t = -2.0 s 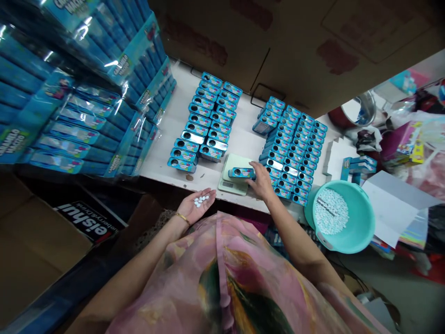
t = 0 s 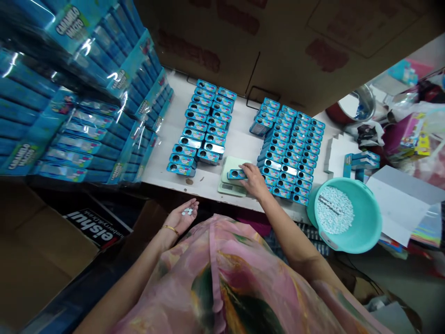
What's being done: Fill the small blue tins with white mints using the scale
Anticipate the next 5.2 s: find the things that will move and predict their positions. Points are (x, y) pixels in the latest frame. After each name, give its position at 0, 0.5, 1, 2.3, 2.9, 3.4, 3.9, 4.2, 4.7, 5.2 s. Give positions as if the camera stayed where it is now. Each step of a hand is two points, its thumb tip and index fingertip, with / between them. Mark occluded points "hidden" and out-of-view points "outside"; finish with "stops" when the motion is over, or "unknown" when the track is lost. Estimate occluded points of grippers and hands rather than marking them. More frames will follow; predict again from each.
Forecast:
small blue tin: (238, 174) (203, 165) stops
small blue tin: (264, 122) (264, 122) (259, 126) (238, 173) (238, 172) (230, 176) (232, 175) (237, 172) stops
handful of white mints: (188, 212) (184, 201) (179, 207) (200, 214) (201, 205) (212, 187) (215, 186) (218, 184) (211, 184) (206, 208)
left hand: (191, 205)/(193, 200) (189, 194)/(191, 190) (184, 200)/(185, 195) (205, 207)/(205, 205) (201, 199)/(204, 196) (210, 176)/(216, 175) (219, 176)/(222, 174) (222, 175)/(224, 173) (213, 176)/(217, 173) (209, 202)/(215, 196)
right hand: (241, 180)/(239, 167) (207, 171)/(205, 161) (255, 125)/(256, 129) (241, 211)/(237, 209) (244, 178)/(245, 164) (220, 194)/(213, 190) (225, 190)/(218, 185) (232, 188)/(222, 183) (243, 175)/(243, 166) (219, 211)/(215, 206)

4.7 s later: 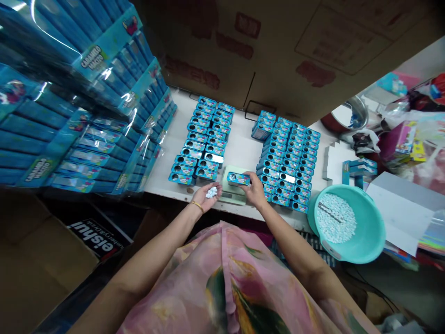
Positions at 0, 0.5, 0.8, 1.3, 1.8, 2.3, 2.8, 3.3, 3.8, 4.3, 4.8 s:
small blue tin: (238, 178) (239, 181) (239, 181) (239, 181) (239, 181) (239, 181) (239, 181) (239, 181) (239, 181) (226, 188) (203, 182)
handful of white mints: (211, 192) (206, 216) (207, 221) (205, 224) (205, 213) (203, 222) (208, 219) (207, 207) (189, 218) (187, 220) (194, 200)
left hand: (213, 184)/(217, 182) (209, 210)/(214, 204) (211, 213)/(215, 211) (210, 216)/(214, 214) (207, 207)/(214, 201) (208, 210)/(213, 210) (212, 211)/(215, 209) (210, 200)/(216, 196) (190, 212)/(196, 204) (189, 212)/(194, 205) (197, 194)/(201, 188)
right hand: (241, 183)/(241, 174) (218, 219)/(215, 214) (213, 222)/(210, 216) (212, 224)/(210, 222) (237, 181)/(234, 178) (207, 224)/(205, 220) (214, 219)/(212, 218) (242, 181)/(238, 178) (248, 186)/(250, 174) (226, 193)/(224, 182) (234, 154)/(235, 147)

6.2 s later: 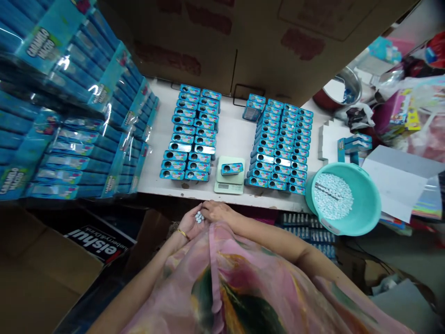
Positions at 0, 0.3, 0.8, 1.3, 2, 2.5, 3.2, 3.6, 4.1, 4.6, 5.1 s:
small blue tin: (232, 168) (232, 168) (232, 168) (224, 174) (232, 169) (233, 170) (233, 170) (234, 170) (224, 175) (229, 173) (234, 169)
handful of white mints: (199, 217) (201, 217) (201, 213) (208, 191) (209, 187) (199, 207) (202, 207) (200, 204) (208, 190) (212, 185) (198, 198)
left hand: (203, 206)/(210, 204) (205, 207)/(211, 204) (203, 205)/(209, 201) (207, 181)/(211, 178) (210, 178)/(214, 175) (200, 200)/(205, 194) (202, 200)/(208, 194) (200, 197)/(206, 190) (209, 182)/(212, 178) (214, 176)/(217, 170) (198, 191)/(203, 186)
right hand: (204, 217)/(204, 215) (205, 215)/(205, 215) (239, 178)/(238, 167) (227, 183)/(218, 176) (238, 173)/(232, 164) (254, 174)/(251, 167) (245, 179)/(242, 171) (240, 174)/(239, 159) (229, 181)/(222, 173) (231, 182)/(223, 176) (237, 173)/(236, 161)

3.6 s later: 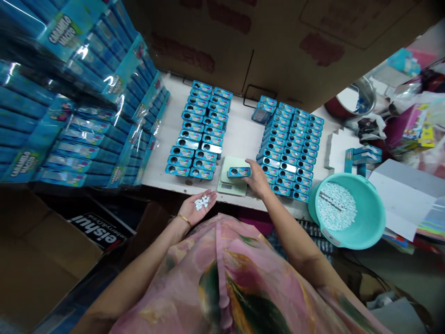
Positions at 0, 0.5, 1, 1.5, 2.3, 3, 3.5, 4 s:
small blue tin: (239, 172) (230, 176) (235, 174) (239, 170) stops
handful of white mints: (202, 202) (212, 189) (216, 185) (201, 196) (200, 210) (209, 209) (212, 210) (218, 198)
left hand: (203, 195)/(210, 189) (213, 182)/(217, 177) (219, 175)/(222, 170) (202, 189)/(207, 184) (200, 202)/(206, 196) (212, 200)/(214, 199) (216, 203)/(220, 200) (220, 191)/(226, 186)
right hand: (245, 176)/(245, 160) (234, 183)/(228, 174) (236, 183)/(229, 177) (242, 174)/(242, 163) (251, 184)/(252, 174) (214, 210)/(209, 204) (219, 214)/(215, 209) (227, 196)/(223, 195)

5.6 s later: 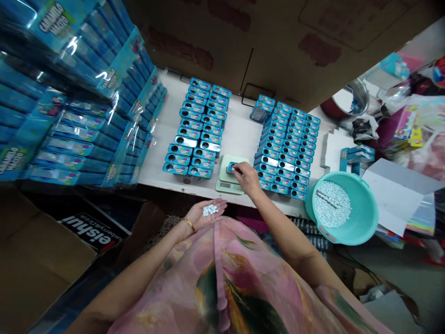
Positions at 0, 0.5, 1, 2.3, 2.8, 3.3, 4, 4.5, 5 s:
right hand: (235, 169)/(233, 167) (213, 213)/(209, 209) (215, 212)/(214, 210) (214, 215)/(212, 211) (217, 212)/(214, 209) (236, 168)/(231, 166) (242, 189)/(238, 187) (237, 176)/(231, 171) unknown

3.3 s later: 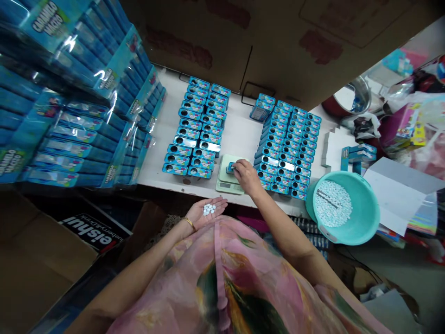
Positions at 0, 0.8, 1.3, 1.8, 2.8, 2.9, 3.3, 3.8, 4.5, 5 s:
handful of white mints: (209, 209) (209, 211) (208, 210) (208, 210) (209, 209) (208, 211) (209, 213) (210, 211) (200, 206) (187, 208)
left hand: (213, 200)/(222, 197) (214, 203)/(222, 199) (212, 201)/(221, 197) (213, 197)/(223, 194) (212, 198)/(220, 197) (212, 197)/(220, 197) (215, 200)/(219, 201) (217, 201)/(220, 201) (205, 199)/(212, 194) (189, 199)/(196, 193)
right hand: (235, 169)/(231, 167) (242, 190)/(238, 187) (237, 176)/(231, 171) unknown

